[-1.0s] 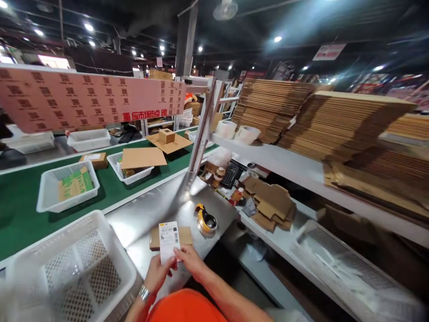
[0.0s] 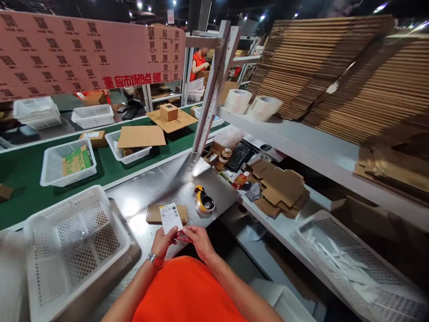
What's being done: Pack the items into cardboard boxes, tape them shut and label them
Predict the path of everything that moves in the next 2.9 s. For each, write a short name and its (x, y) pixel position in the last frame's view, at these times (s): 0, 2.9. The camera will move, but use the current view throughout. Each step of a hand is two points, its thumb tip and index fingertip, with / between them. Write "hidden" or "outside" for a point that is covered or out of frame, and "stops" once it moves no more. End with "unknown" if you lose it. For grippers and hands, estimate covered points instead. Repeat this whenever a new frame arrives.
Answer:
left hand: (179, 225)/(178, 231) (166, 224)/(170, 222)
right hand: (182, 228)/(179, 230) (171, 220)/(173, 226)

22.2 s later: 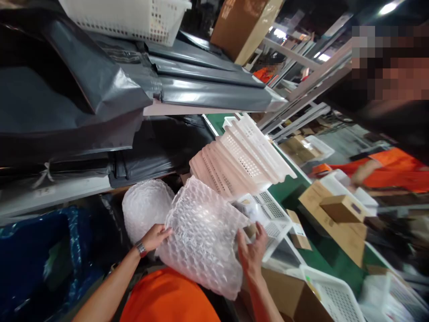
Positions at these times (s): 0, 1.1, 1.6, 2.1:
bubble wrap sheet: (203, 234) (229, 247) (289, 305) outside
left hand: (175, 231)/(169, 240) (158, 225)/(154, 234) unknown
right hand: (233, 228)/(241, 219) (321, 233)/(312, 246) unknown

